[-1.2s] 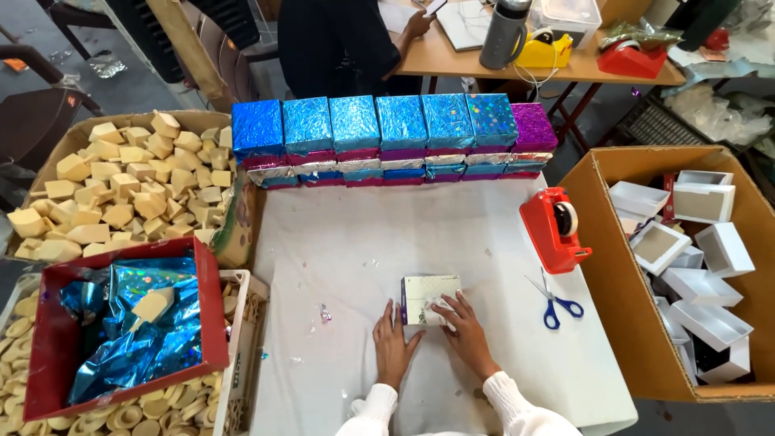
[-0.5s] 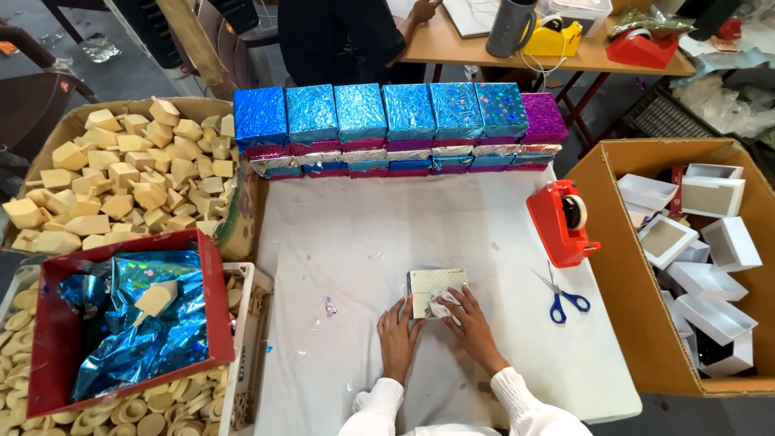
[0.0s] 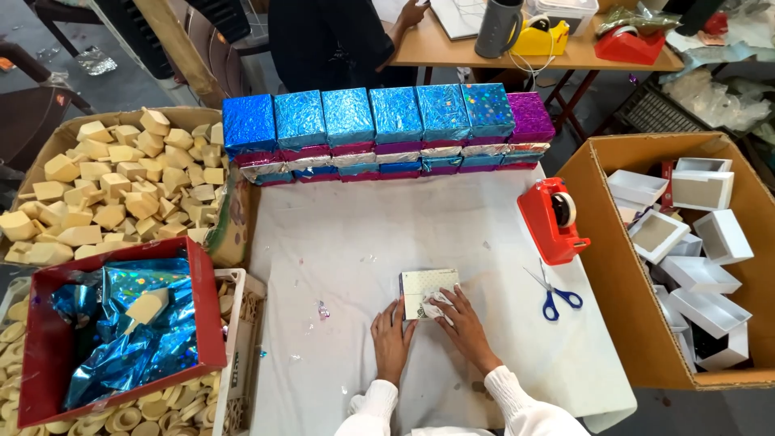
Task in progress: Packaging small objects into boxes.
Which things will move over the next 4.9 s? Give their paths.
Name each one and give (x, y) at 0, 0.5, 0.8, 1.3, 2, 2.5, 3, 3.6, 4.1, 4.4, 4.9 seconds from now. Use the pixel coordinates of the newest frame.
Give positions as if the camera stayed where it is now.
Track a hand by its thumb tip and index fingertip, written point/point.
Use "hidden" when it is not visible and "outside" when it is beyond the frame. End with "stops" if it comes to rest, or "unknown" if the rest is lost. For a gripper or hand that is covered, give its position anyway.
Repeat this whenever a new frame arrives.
crumpled white cloth: (436, 304) (442, 277) (435, 294) (412, 295) (418, 306) (409, 287) (430, 274) (435, 278) (434, 297) (416, 294) (434, 280)
right hand: (437, 319)/(431, 302) (427, 284)/(427, 267) (427, 313)/(415, 292) (408, 314)/(404, 293) (424, 323)/(412, 306) (405, 309)/(401, 291) (442, 302)/(434, 267) (446, 306)/(430, 282) (433, 311)/(431, 299) (422, 319)/(414, 299) (438, 310)/(425, 288)

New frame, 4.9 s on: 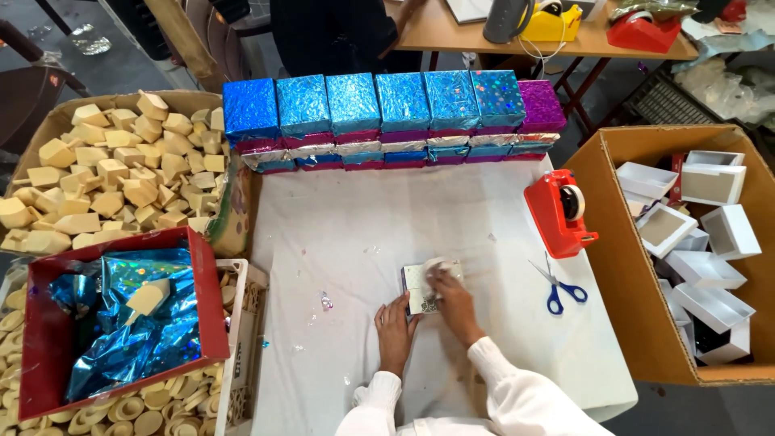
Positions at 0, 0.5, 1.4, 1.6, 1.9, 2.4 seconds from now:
crumpled white cloth: (440, 270) (448, 286) (448, 274) (447, 293) (450, 268) (436, 295)
right hand: (442, 300)/(430, 278) (452, 304)/(441, 287) (457, 299)/(441, 276) (455, 318)/(439, 295) (456, 293)/(444, 269) (450, 321)/(429, 295)

